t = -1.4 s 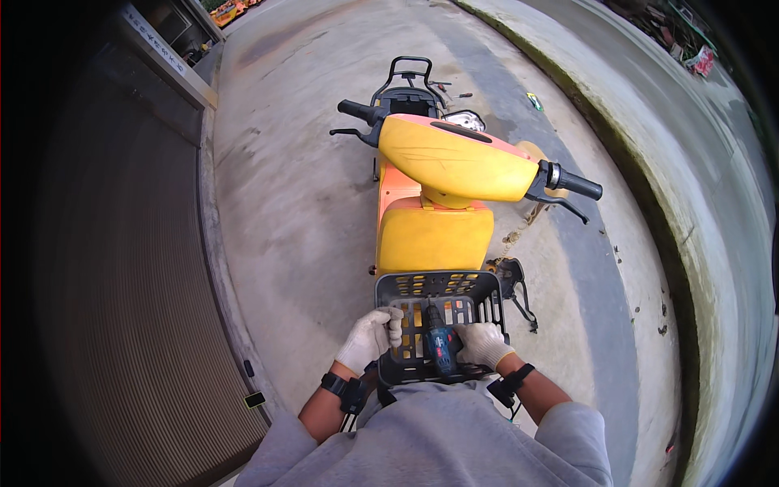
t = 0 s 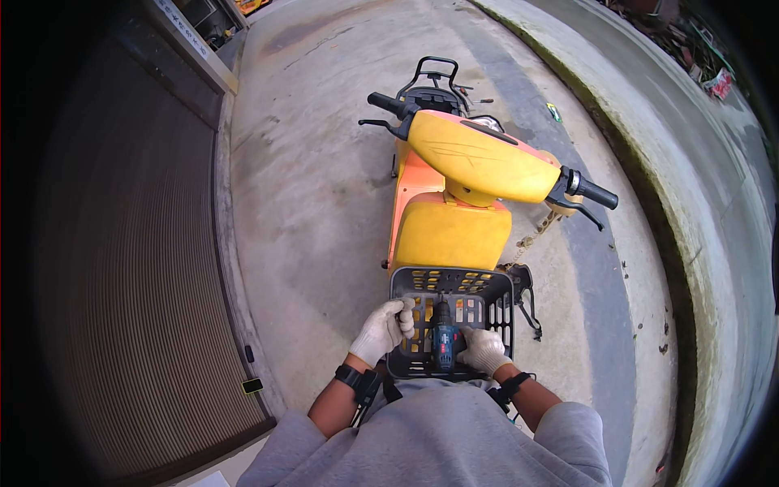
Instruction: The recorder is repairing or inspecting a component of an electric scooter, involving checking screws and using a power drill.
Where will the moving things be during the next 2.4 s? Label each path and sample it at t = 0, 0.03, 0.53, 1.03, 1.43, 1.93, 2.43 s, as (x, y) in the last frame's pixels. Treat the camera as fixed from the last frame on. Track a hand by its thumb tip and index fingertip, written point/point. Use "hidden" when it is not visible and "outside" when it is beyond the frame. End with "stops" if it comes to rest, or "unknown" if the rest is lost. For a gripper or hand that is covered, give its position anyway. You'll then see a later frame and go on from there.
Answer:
left hand: (398, 302)/(410, 304) (399, 302)/(410, 304) (418, 309)/(426, 309) (429, 297)/(431, 302) (437, 297)/(435, 306) (447, 295)/(431, 300) (443, 295)/(443, 299)

